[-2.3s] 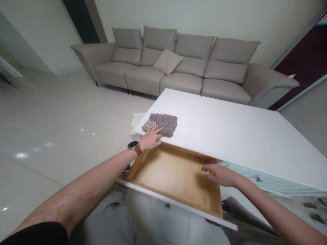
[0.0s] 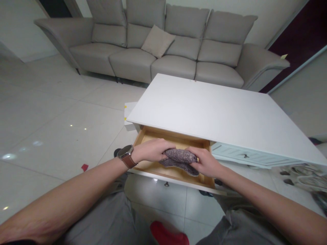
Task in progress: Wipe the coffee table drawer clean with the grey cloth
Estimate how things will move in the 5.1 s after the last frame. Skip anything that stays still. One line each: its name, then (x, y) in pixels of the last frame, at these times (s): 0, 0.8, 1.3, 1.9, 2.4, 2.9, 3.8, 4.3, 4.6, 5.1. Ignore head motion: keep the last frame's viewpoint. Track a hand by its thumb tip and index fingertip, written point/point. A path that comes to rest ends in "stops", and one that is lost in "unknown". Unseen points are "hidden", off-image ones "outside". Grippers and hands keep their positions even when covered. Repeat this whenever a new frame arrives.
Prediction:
grey patterned cloth: (180, 160) (180, 152) (180, 153) (153, 154) (189, 151) (148, 153) (197, 149) (175, 142) (151, 136) (171, 139)
left hand: (166, 156)/(171, 157) (162, 143)/(170, 136) (159, 161)/(163, 157) (163, 177)/(164, 180) (167, 181)/(168, 182) (167, 180)/(167, 183) (166, 181)/(167, 182) (169, 180)/(168, 182) (170, 177)/(174, 173) (167, 180)/(169, 182)
right hand: (192, 163)/(185, 159) (190, 148)/(190, 143) (184, 173)/(179, 155) (155, 160)/(151, 158) (189, 159)/(187, 152) (150, 158)/(144, 155) (202, 157)/(202, 146) (170, 142)/(172, 133) (149, 136)/(144, 130) (169, 143)/(165, 140)

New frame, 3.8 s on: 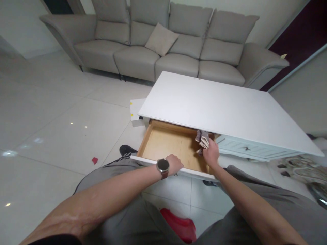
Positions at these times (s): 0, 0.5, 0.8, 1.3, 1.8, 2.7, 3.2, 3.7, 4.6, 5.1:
grey patterned cloth: (203, 141) (183, 135) (159, 130) (178, 133) (202, 136) (197, 140) (196, 141) (194, 140) (189, 139) (159, 134)
left hand: (177, 168)/(178, 169) (179, 168)/(178, 169) (180, 165)/(183, 162) (178, 167)/(179, 169) stops
right hand: (208, 148)/(207, 138) (178, 135)/(178, 127) (157, 129)/(153, 124) (177, 136)/(172, 133) (206, 138)/(206, 132) (197, 143)/(197, 141) (197, 149)/(196, 142) unknown

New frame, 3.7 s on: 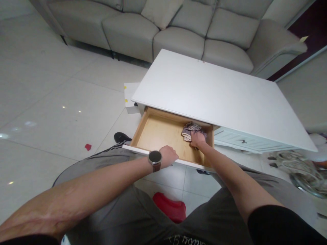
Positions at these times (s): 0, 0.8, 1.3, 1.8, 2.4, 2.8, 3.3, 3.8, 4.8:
grey patterned cloth: (191, 131) (186, 130) (155, 123) (168, 132) (192, 136) (192, 138) (208, 135) (207, 148) (205, 143)

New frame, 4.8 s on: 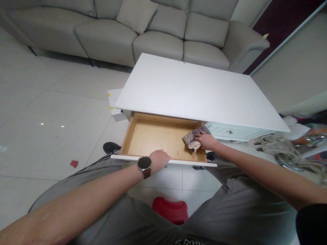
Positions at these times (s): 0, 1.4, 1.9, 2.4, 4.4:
grey patterned cloth: (196, 139) (206, 155) (199, 129) (182, 136) (134, 131)
right hand: (201, 144)/(196, 142) (211, 153)/(206, 154) (210, 127)/(202, 124) (195, 138)/(186, 134) (135, 133)/(131, 124)

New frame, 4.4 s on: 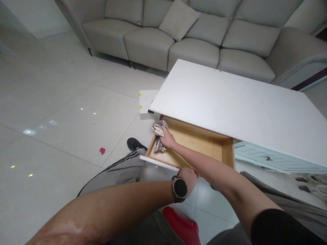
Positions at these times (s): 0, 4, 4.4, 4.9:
grey patterned cloth: (161, 135) (163, 149) (176, 132) (177, 136)
right hand: (161, 137)/(159, 128) (161, 148)/(153, 145) (178, 137)/(171, 131) (178, 142)/(170, 138)

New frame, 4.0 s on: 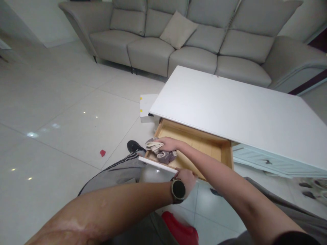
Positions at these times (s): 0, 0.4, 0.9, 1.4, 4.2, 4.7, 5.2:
grey patterned cloth: (162, 150) (175, 134) (176, 138) (187, 141) (169, 148) (162, 154) (184, 150)
right hand: (160, 149)/(152, 147) (177, 139)/(170, 133) (177, 144)/(169, 140) (191, 149)/(182, 144) (165, 155)/(161, 153) (160, 157)/(154, 159) (187, 155)/(183, 154)

